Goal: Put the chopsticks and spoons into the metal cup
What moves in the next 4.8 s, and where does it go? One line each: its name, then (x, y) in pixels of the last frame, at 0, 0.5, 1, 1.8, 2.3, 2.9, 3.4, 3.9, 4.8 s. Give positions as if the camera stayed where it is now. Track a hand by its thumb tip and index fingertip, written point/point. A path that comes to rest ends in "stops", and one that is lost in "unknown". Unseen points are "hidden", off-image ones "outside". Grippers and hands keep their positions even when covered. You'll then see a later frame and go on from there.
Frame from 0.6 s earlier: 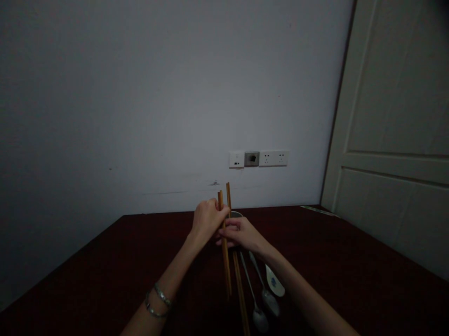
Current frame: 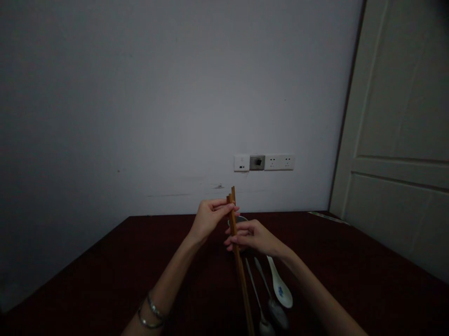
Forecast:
pair of wooden chopsticks: (236, 247) (234, 248) (238, 251) (236, 254) (229, 252) (225, 253) (225, 254) (227, 256) (242, 197)
left hand: (236, 204)/(236, 204) (240, 217)/(246, 218) (246, 223)/(252, 226) (243, 221)/(249, 220) (233, 212)/(237, 215) (233, 211)/(235, 214) (231, 211)/(235, 215) (232, 212)/(235, 213) (211, 201)/(214, 205)
right hand: (232, 240)/(225, 235) (253, 209)/(247, 204) (246, 217)/(241, 211) (248, 211)/(241, 204) (236, 240)/(226, 237) (226, 237)/(222, 237) (226, 237)/(222, 238) (227, 237)/(224, 239) (241, 188)/(241, 190)

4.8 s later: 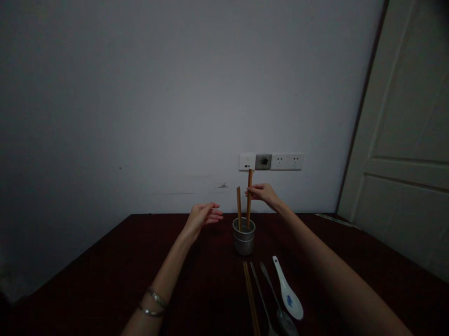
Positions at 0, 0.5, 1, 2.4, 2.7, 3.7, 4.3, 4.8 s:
pair of wooden chopsticks: (249, 200) (247, 213) (245, 215) (244, 216) (250, 217) stops
pair of wooden chopsticks: (251, 301) (251, 301) (251, 301) (251, 301) (251, 301) (251, 301) (256, 325) (254, 324)
left hand: (216, 203)/(219, 207) (220, 206)/(224, 213) (222, 208)/(225, 215) (226, 212)/(230, 219) (229, 214)/(229, 223) (253, 278)/(246, 284) (253, 282)/(248, 280) (252, 281)/(250, 288)
right hand: (247, 190)/(247, 191) (244, 203)/(243, 204) (241, 208)/(242, 209) (244, 210)/(244, 208) (267, 217)/(267, 217) (291, 238)/(289, 241) stops

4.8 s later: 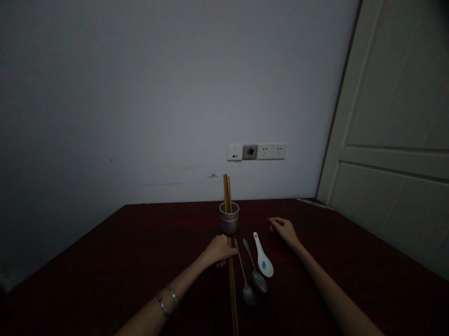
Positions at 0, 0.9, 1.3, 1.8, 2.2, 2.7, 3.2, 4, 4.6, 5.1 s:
pair of wooden chopsticks: (232, 285) (229, 235) (227, 232) (226, 228) (225, 226) (223, 225) (222, 226) (221, 231) (217, 223) (216, 220)
left hand: (233, 252)/(231, 258) (228, 202)/(224, 208) (227, 201)/(222, 208) (226, 195)/(225, 193) (229, 199)/(230, 202) (228, 202)/(231, 204) (228, 203)/(231, 203) (228, 209)/(232, 213) (223, 203)/(227, 206) (219, 197)/(222, 201)
right hand: (270, 220)/(268, 221) (229, 226)/(224, 216) (221, 226)/(219, 228) (223, 226)/(217, 223) (222, 229)/(217, 226) (222, 230)/(217, 226) (239, 198)/(235, 194) (226, 197)/(223, 197) (234, 218)/(224, 209) (214, 220)/(212, 220)

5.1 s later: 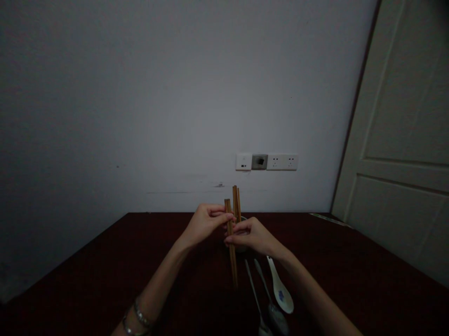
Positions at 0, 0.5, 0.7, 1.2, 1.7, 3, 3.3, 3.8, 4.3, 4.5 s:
pair of wooden chopsticks: (232, 244) (230, 241) (239, 205) (243, 199) (243, 213) stops
left hand: (234, 216)/(236, 220) (220, 210)/(222, 209) (208, 205)/(210, 211) (209, 213)/(210, 219) (212, 217)/(213, 225) (216, 223)/(215, 229) (214, 222)/(213, 230) (224, 224)/(223, 228) unknown
right hand: (228, 242)/(225, 240) (228, 234)/(226, 236) (237, 200)/(236, 203) (240, 192)/(242, 194) (241, 207)/(241, 209) (244, 212)/(244, 214) (278, 235)/(276, 233) (286, 246)/(283, 240) stops

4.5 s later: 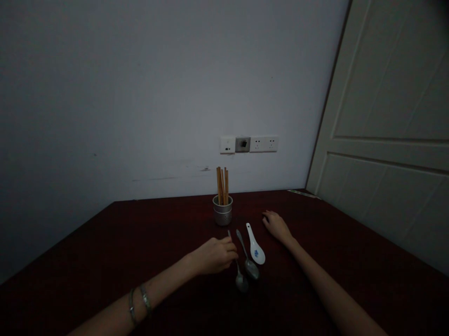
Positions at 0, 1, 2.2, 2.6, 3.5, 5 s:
small long-handled metal spoon: (237, 263) hidden (217, 188) (215, 170) (217, 191) (218, 197)
left hand: (231, 263)/(235, 261) (236, 257)/(240, 257) (218, 185)/(218, 186) (216, 164)/(215, 165) (216, 186)/(216, 189) (218, 195)/(218, 195)

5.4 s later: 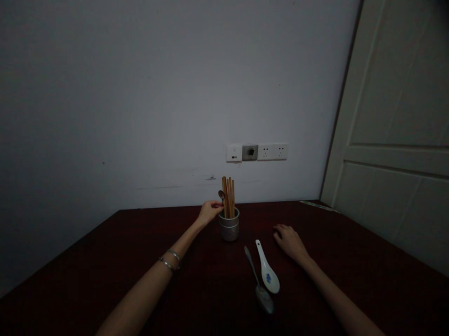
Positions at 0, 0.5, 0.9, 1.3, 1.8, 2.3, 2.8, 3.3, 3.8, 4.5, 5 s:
large metal spoon: (257, 281) (257, 281) (257, 281) (257, 278) (257, 277) (257, 276) (248, 249) (236, 216) (231, 218) stops
left hand: (223, 208)/(224, 207) (217, 203)/(216, 203) (221, 215)/(222, 217) (251, 279)/(258, 278) (254, 280)/(257, 278) (253, 276)/(253, 276) (245, 250)/(252, 249) (241, 220)/(241, 221) (231, 211)/(231, 211) (234, 213)/(232, 213) (233, 216)/(231, 213)
right hand: (276, 233)/(274, 228) (276, 233)/(273, 228) (276, 233)/(273, 228) (277, 233)/(274, 228) (277, 233)/(274, 228) (277, 233)/(274, 228) (277, 234)/(274, 229) (278, 233)/(273, 226) (228, 235)/(227, 228) (226, 238)/(222, 238) (237, 227)/(233, 225)

